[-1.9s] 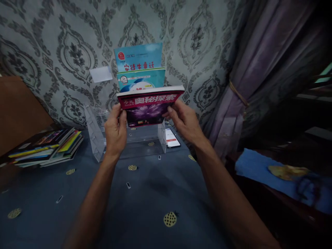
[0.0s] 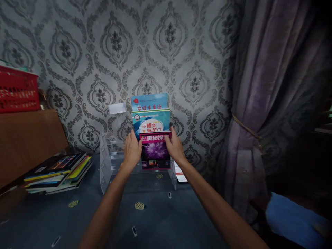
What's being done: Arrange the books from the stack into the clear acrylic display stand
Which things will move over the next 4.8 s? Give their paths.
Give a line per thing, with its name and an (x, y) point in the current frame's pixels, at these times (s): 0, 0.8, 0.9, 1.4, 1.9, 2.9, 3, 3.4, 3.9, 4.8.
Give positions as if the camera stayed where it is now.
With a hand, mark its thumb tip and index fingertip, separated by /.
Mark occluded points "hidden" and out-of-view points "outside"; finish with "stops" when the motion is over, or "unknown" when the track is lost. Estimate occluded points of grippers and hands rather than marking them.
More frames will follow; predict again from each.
left hand: (139, 139)/(133, 128) (141, 138)/(135, 126) (141, 138)/(135, 126) (140, 138)/(135, 127) (140, 138)/(136, 128) (142, 138)/(136, 129) (142, 137)/(136, 129) (139, 137)/(133, 126) (134, 123)/(133, 111) (131, 142)/(136, 133)
right hand: (165, 135)/(168, 126) (164, 131)/(164, 126) (164, 131)/(164, 126) (163, 128)/(163, 127) (162, 121)/(163, 123) (162, 121)/(164, 125) (162, 121)/(164, 124) (163, 122)/(164, 122) (159, 115)/(159, 110) (162, 118)/(160, 112)

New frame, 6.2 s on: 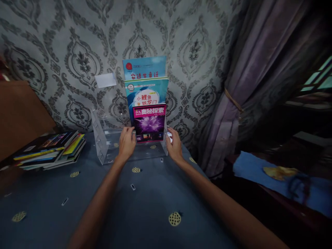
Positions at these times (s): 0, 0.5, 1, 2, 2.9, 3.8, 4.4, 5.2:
dark blue glossy book: (48, 142) (48, 142) (48, 142) (49, 144) (59, 175) (85, 194) (160, 199) (164, 199)
left hand: (132, 134)/(136, 128) (133, 135)/(137, 128) (108, 143)/(112, 136) (63, 150)/(59, 147) (68, 196)/(68, 184) (63, 194)/(64, 186) (147, 178)/(148, 167) (144, 177)/(146, 174)

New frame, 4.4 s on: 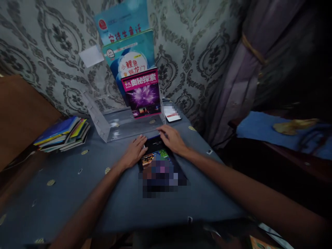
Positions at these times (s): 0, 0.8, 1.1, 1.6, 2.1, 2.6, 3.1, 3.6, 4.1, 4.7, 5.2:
left hand: (147, 148)/(148, 139) (143, 147)/(145, 145) (142, 147)/(145, 144) (142, 147)/(145, 145) (148, 155)/(147, 147) (146, 153)/(147, 146) (146, 149)/(145, 144) (148, 147)/(148, 140) (149, 148)/(153, 141) (161, 162)/(168, 156) (162, 170)/(167, 163)
right hand: (161, 132)/(154, 131) (157, 143)/(153, 139) (159, 142)/(155, 139) (161, 143)/(157, 139) (173, 162)/(166, 153) (177, 187)/(170, 163) (163, 155)/(159, 149) (156, 143)/(152, 138) (158, 142)/(154, 138) (161, 141)/(157, 139) (167, 154)/(162, 148)

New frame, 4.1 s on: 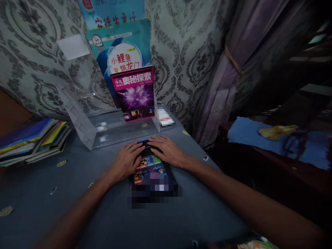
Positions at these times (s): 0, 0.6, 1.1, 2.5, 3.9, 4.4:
dark blue glossy book: (151, 169) (149, 169) (149, 170) (148, 170) (150, 168) (141, 173)
left hand: (141, 156)/(146, 148) (156, 173)/(163, 165) (158, 184)/(162, 175) (132, 220)/(140, 211) (151, 145)/(155, 142) (150, 148)/(155, 146)
right hand: (151, 149)/(146, 144) (155, 148)/(150, 145) (162, 163)/(156, 156) (139, 155)/(134, 149) (165, 142)/(156, 136) (164, 142)/(157, 138)

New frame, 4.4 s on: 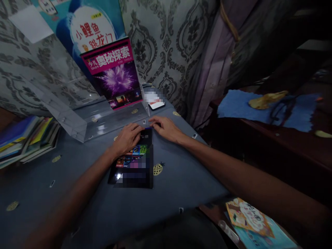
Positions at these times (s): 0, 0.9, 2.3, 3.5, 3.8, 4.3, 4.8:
dark blue glossy book: (134, 158) (140, 154) (139, 155) (136, 161) (135, 161) (134, 161) (134, 155)
left hand: (140, 133)/(145, 131) (135, 132)/(142, 126) (139, 141)/(147, 135) (146, 193)/(154, 180) (126, 207)/(139, 193) (122, 187)/(119, 165) (123, 147)/(123, 142)
right hand: (153, 125)/(146, 122) (150, 131)/(140, 126) (150, 135)/(141, 127) (171, 181)/(158, 176) (171, 185)/(161, 182) (162, 183)/(152, 176) (162, 180)/(152, 176)

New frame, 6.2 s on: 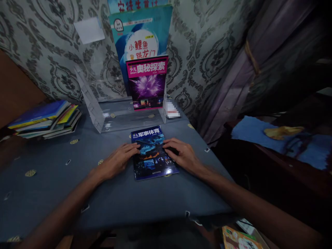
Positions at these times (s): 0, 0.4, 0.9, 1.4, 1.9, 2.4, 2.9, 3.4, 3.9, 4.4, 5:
left hand: (128, 156)/(141, 155) (132, 140)/(135, 139) (132, 140)/(136, 137) (135, 136)/(137, 136) (141, 135)/(143, 133) (151, 130)/(158, 130) (151, 133)/(161, 130) (150, 136)/(162, 133) (158, 151)/(167, 150) (162, 164)/(175, 167) (161, 172)/(172, 176)
right hand: (166, 149)/(161, 149) (150, 147)/(144, 144) (137, 143)/(132, 138) (139, 142)/(136, 136) (159, 135)/(153, 131) (165, 131)/(159, 121) (166, 131)/(159, 122) (166, 131)/(160, 124) (168, 140)/(159, 134) (184, 166)/(172, 162) (185, 175)/(172, 171)

